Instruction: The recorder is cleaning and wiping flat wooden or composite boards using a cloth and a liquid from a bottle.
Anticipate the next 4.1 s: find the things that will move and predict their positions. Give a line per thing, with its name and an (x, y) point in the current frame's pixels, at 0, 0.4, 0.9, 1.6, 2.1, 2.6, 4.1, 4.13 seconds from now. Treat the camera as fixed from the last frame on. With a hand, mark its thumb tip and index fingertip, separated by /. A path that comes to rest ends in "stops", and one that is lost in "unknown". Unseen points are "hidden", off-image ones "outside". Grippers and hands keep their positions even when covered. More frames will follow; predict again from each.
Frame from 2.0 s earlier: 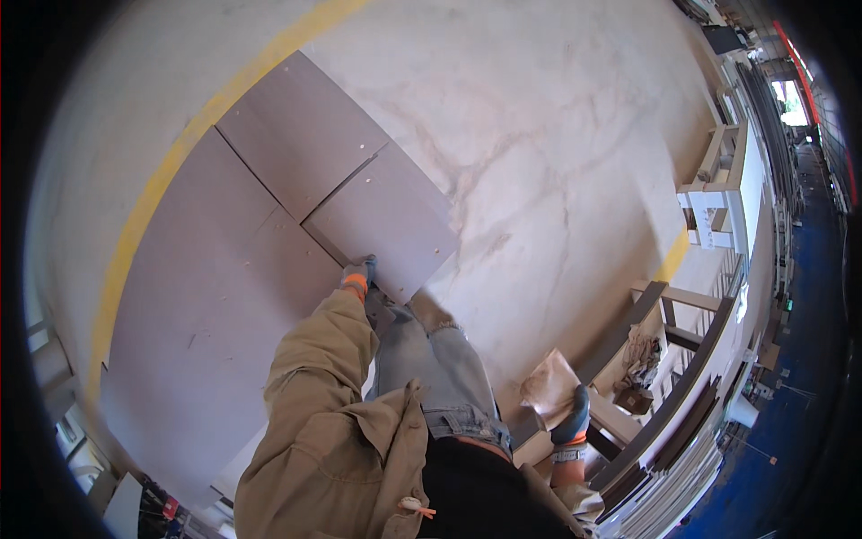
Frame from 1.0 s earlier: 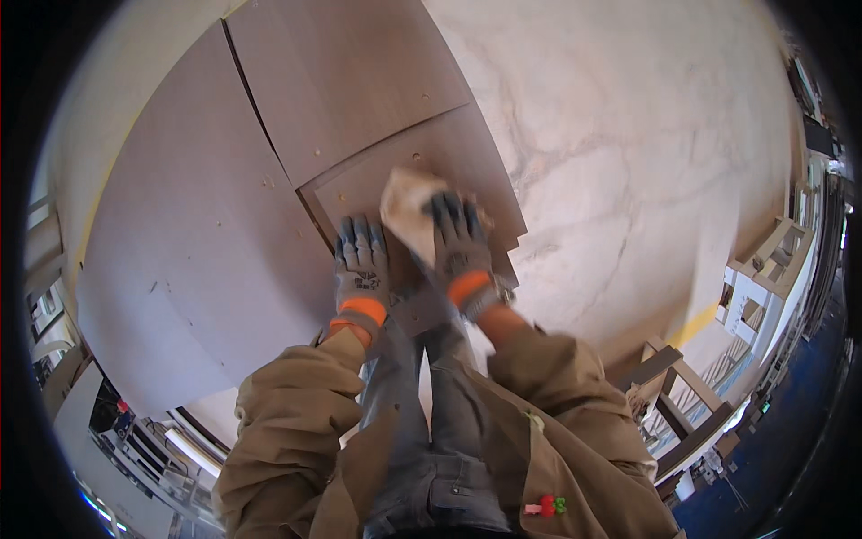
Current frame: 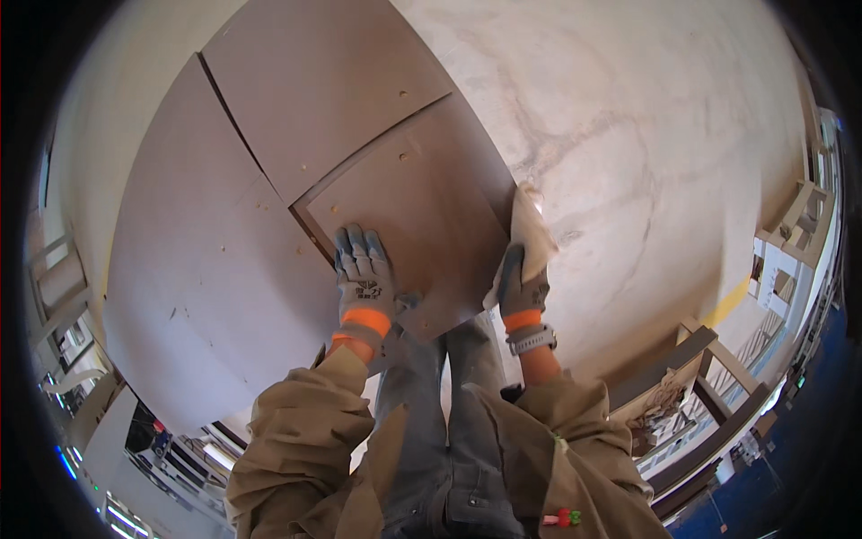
beige cleaning cloth: (531, 232) (532, 300) (468, 299) (551, 230) (557, 219) (541, 219) outside outside
brown board with drilled holes: (411, 216) (430, 243) (428, 197) (432, 204) (426, 200) (408, 201) hidden hidden
left hand: (417, 296)/(371, 235) (460, 283)/(437, 211) (477, 278)/(437, 208) (433, 151)/(381, 103) (443, 307)/(422, 256) (412, 309)/(390, 255) (548, 412)/(569, 378) (557, 422)/(579, 391)
right hand: (512, 254)/(521, 244) (515, 303)/(519, 305) (435, 308)/(448, 301) (520, 236)/(514, 248) (519, 233)/(526, 229) (509, 237)/(523, 228) outside outside

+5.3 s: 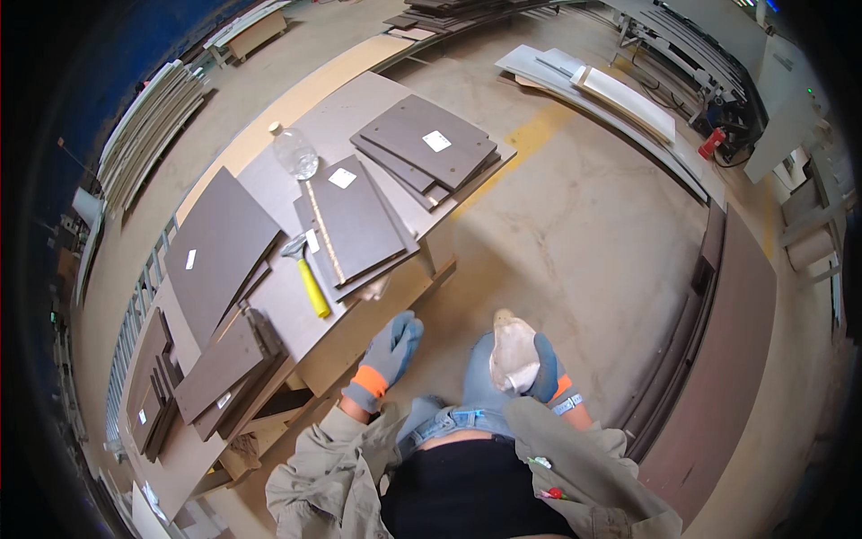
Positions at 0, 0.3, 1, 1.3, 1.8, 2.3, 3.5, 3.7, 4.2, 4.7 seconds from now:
beige cleaning cloth: (513, 353) (567, 245) (399, 130) (369, 132) (403, 132) (461, 100) (381, 123) (404, 89) (475, 110) (478, 95)
brown grooved board with label: (428, 139) (428, 139) (428, 149) (429, 153) (429, 155) (414, 118) (417, 150) (414, 139) (420, 140) (333, 243)
left hand: (412, 331)/(410, 322) (447, 221)/(457, 230) (461, 210)/(478, 222) (473, 211)/(479, 229) (472, 242)/(463, 228) (436, 171)/(421, 184) (464, 185)/(467, 197) (456, 188)/(463, 194) (456, 199)/(445, 197) (377, 293)/(360, 298)
right hand: (518, 350)/(507, 338) (592, 226)/(565, 226) (406, 151)/(398, 126) (378, 146)/(364, 132) (426, 146)/(402, 137) (473, 89)/(462, 96) (395, 132)/(381, 130) (407, 91)/(396, 96) (475, 82)/(464, 105) (485, 67)/(467, 86)

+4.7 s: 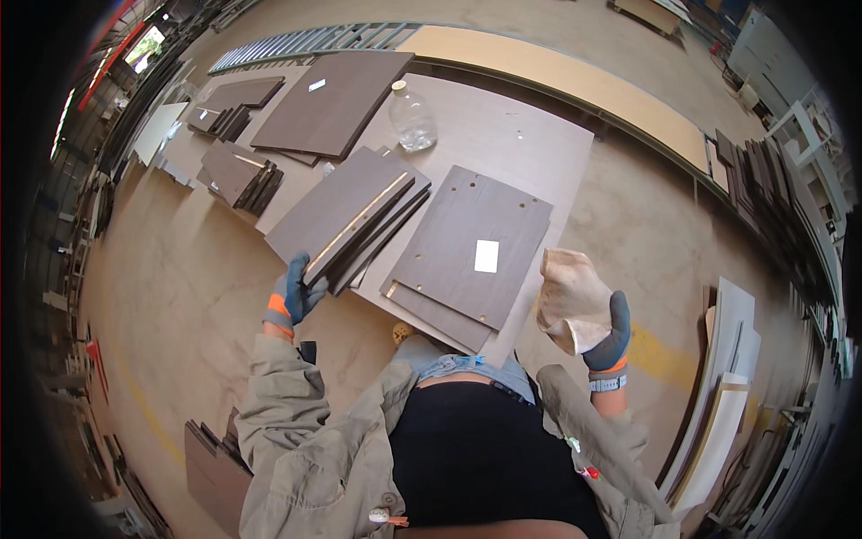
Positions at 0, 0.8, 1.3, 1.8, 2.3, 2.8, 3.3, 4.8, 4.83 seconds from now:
beige cleaning cloth: (574, 300) (494, 181) (514, 186) (479, 286) (418, 233) (562, 193) (601, 337) (610, 261) (606, 259)
brown board with holes and label: (474, 245) (474, 245) (474, 245) (474, 245) (474, 245) (472, 247) (482, 262) (451, 272) (461, 271)
left hand: (308, 272)/(307, 258) (444, 269)/(414, 241) (435, 269)/(414, 243) (392, 259)/(387, 248) (418, 306)/(407, 282) (465, 310)/(439, 263) (499, 358)/(497, 287) (374, 260)/(379, 271) (382, 266)/(382, 283)
right hand: (623, 295)/(586, 279) (480, 200)/(501, 172) (504, 211)/(510, 185) (477, 326)/(481, 284) (415, 256)/(412, 231) (562, 187)/(548, 181) (631, 340)/(608, 318) (607, 274)/(597, 267) (595, 267)/(586, 265)

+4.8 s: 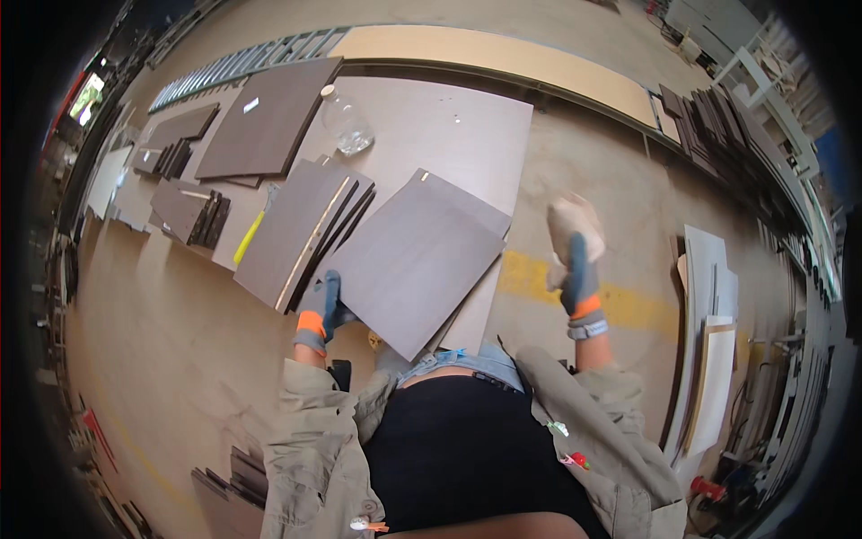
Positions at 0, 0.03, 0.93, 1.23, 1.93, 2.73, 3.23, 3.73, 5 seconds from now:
beige cleaning cloth: (574, 229) (570, 228) (502, 252) (439, 196) (348, 283) (502, 214) (426, 217) (496, 195) (547, 263)
brown board with holes and label: (415, 267) (425, 264) (420, 266) (414, 277) (425, 263) (418, 261) (420, 272) (425, 250) (296, 238)
left hand: (337, 268)/(344, 279) (346, 273)/(349, 290) (374, 304)/(361, 306) (374, 310)/(361, 313) (363, 321)/(392, 315) (386, 302)/(389, 311) (388, 295)/(391, 304) (393, 270)/(410, 262) (278, 301)/(281, 269)
right hand: (573, 242)/(561, 237) (559, 238)/(550, 237) (496, 287)/(513, 248) (426, 227)/(445, 192) (354, 314)/(348, 280) (497, 242)/(498, 208) (426, 249)/(428, 208) (530, 191)/(501, 178) (592, 261)/(558, 247)

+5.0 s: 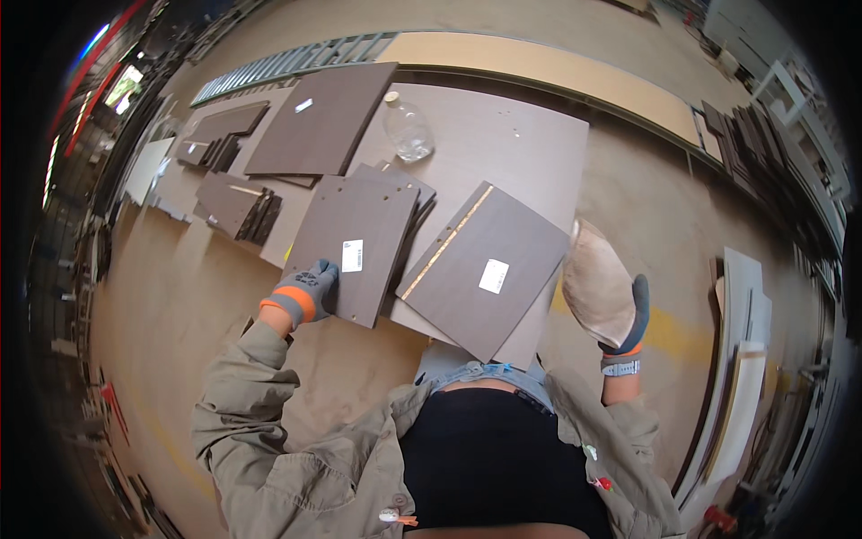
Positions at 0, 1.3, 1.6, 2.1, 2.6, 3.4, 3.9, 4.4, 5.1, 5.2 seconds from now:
beige cleaning cloth: (597, 283) (575, 278) (481, 252) (527, 258) (528, 254) (571, 202) (532, 169) (511, 184) (569, 218) (575, 223)
clear plastic bottle: (407, 129) (455, 92) (464, 227) (458, 213) (472, 230) (499, 172) (504, 162) (480, 146) (439, 129) (429, 143)
left hand: (328, 309)/(332, 277) (476, 137)/(447, 85) (489, 284)/(499, 236) (424, 212)/(460, 179) (431, 219)/(478, 198) (506, 157)/(481, 119) (510, 205)/(497, 182) (466, 166)/(468, 155) (455, 143)/(419, 132) (443, 154)/(408, 143)
right hand: (640, 283)/(608, 268) (587, 233)/(561, 213) (482, 262)/(492, 231) (574, 252)/(537, 227) (569, 244)/(531, 218) (593, 220)/(584, 205) (532, 166)/(535, 177) (491, 189)/(494, 181) (603, 211)/(573, 197) (611, 217)/(584, 200)

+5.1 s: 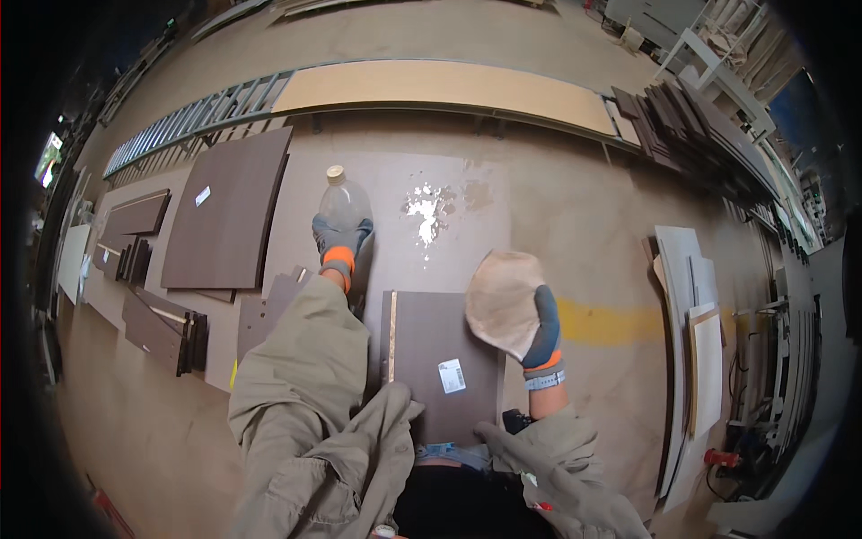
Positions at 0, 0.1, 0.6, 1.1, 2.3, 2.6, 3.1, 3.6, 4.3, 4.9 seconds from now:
beige cleaning cloth: (505, 300) (512, 303) (427, 280) (491, 202) (474, 309) (475, 412) (454, 431) (417, 335) (429, 431) (558, 359)
brown grooved board with label: (442, 364) (442, 364) (442, 364) (442, 364) (442, 364) (442, 364) (433, 385) (429, 393) (436, 365) (437, 375)
clear plastic bottle: (343, 210) (336, 229) stops
left hand: (364, 222)/(323, 214) (353, 237)/(314, 230) (423, 418)/(378, 391) (418, 429)/(374, 404) (415, 398)/(378, 379) (413, 397)/(377, 377) (390, 436)/(380, 434) (403, 420)/(412, 420) (387, 415)/(394, 413) (506, 380)/(451, 353)
right hand: (540, 288)/(505, 274) (549, 290)/(516, 273) (405, 304)/(421, 269) (471, 204)/(477, 197) (475, 345)/(474, 310) (474, 450)/(476, 414) (453, 455)/(446, 430) (434, 307)/(412, 309) (455, 449)/(428, 446) (587, 343)/(558, 344)

